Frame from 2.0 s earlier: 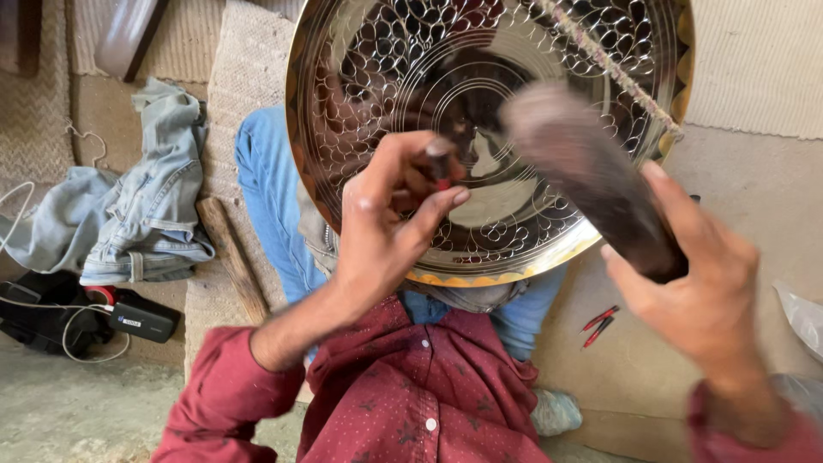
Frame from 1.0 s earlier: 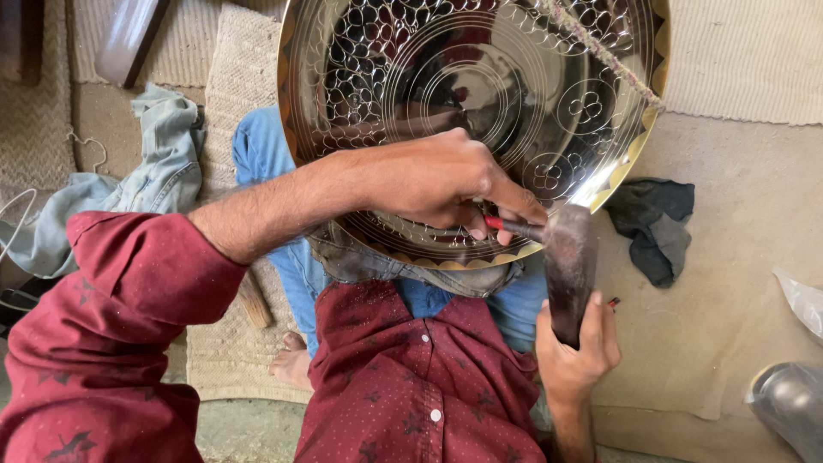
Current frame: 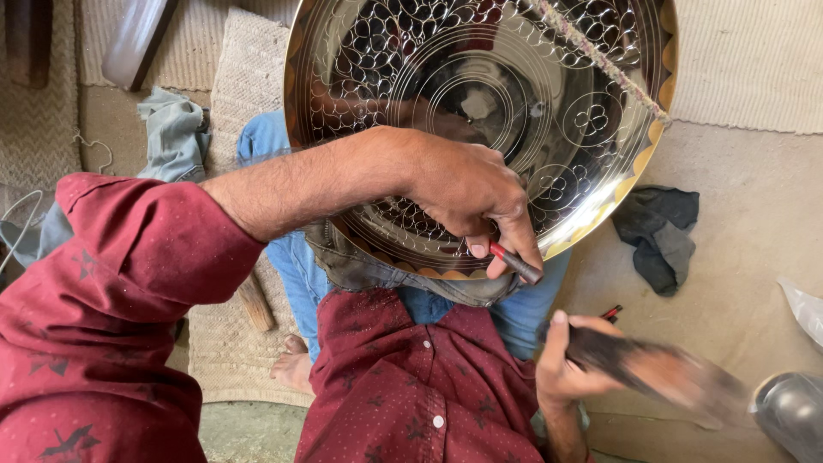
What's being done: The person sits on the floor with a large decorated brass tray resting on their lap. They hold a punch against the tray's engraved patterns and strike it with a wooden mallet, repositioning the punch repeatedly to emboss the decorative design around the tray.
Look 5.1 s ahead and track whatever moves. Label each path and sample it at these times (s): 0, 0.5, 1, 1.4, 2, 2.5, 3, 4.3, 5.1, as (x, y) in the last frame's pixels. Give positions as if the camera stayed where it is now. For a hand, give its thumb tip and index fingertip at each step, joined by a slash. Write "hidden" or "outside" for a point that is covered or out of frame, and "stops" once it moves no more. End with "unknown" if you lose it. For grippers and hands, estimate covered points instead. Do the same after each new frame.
dark wooden mallet: (649, 369) (581, 254) (739, 130) (647, 122) (577, 171) (719, 316) (567, 277) (582, 190) (722, 202)
metal punch with red band: (514, 262) (517, 217) (464, 164) (463, 169) (457, 164) (501, 200) (510, 240) (449, 152) (439, 178)
left hand: (486, 261)/(550, 276) (482, 220)/(549, 201) (456, 183)/(468, 136) (454, 188)/(461, 147) (462, 184)/(456, 135) (483, 214)/(524, 177) (484, 240)/(516, 240) (462, 167)/(463, 130) (455, 203)/(432, 154)
right hand: (558, 314)/(585, 318) (575, 298)/(637, 276) (658, 230)/(698, 194) (641, 227)/(643, 155) (639, 236)/(628, 146) (647, 298)/(785, 286) (552, 311)/(599, 291) (616, 250)/(645, 176) (621, 247)/(681, 219)

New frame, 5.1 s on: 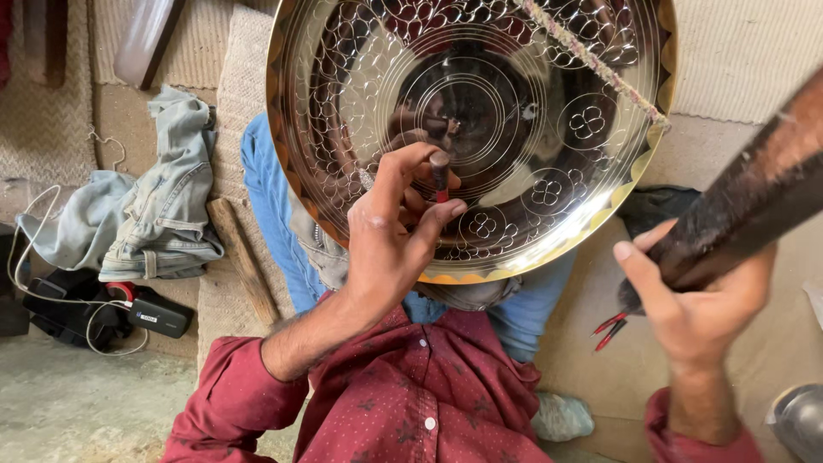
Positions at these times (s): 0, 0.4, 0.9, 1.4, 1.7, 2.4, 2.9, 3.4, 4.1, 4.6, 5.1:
dark wooden mallet: (739, 206) (769, 108) (591, 158) (676, 217) (621, 272) (693, 387) (602, 268) (589, 186) (584, 123) (732, 140) (608, 256)
metal punch with red band: (440, 177) (434, 183) (470, 185) (519, 222) (524, 242) (523, 273) (523, 231) (467, 182) (457, 174) (490, 184) (526, 226)
left hand: (456, 203)/(433, 153) (453, 203)/(424, 156) (473, 209)/(472, 149) (494, 237)/(544, 198) (494, 255)/(560, 221) (493, 268)/(558, 280) (494, 240)/(555, 213) (461, 197)/(476, 151) (461, 198)/(451, 153) (480, 205)/(498, 161) (500, 236)/(556, 203)
right hand: (630, 250)/(694, 222) (663, 200)/(685, 193) (662, 234)/(636, 134) (622, 292)/(676, 237) (590, 319)/(649, 277) (586, 334)/(632, 344) (590, 308)/(659, 269) (631, 252)/(638, 168) (672, 222)/(626, 117) (677, 246)/(690, 217) (616, 302)/(665, 248)

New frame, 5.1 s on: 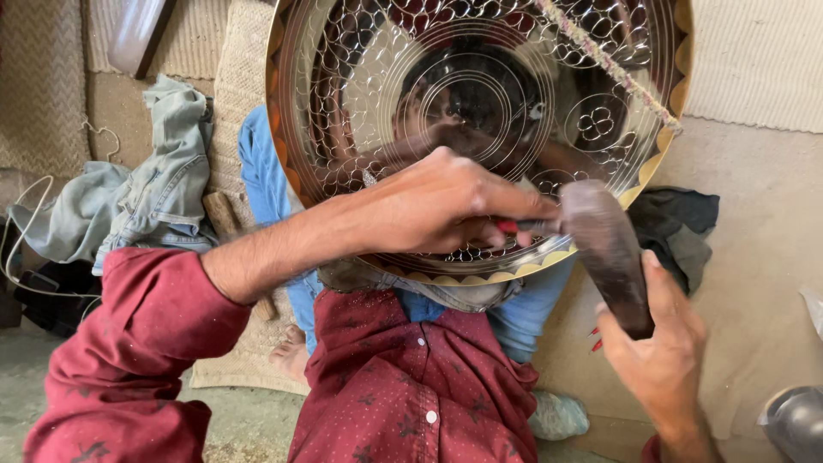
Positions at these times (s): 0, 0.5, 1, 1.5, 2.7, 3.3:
dark wooden mallet: (608, 257) (688, 336) (617, 226) (581, 148) (602, 205) (667, 306)
metal punch with red band: (527, 226) (530, 256) (518, 198) (436, 159) (500, 189) (527, 247)
left hand: (501, 236)/(559, 203) (498, 254)/(569, 255) (494, 209)/(533, 174) (451, 183)/(435, 142) (482, 202)/(523, 158) (496, 243)/(571, 245)
right hand: (614, 302)/(666, 250) (597, 319)/(699, 334) (624, 280)/(676, 230) (661, 228)/(643, 126) (645, 266)/(674, 194) (596, 308)/(698, 312)

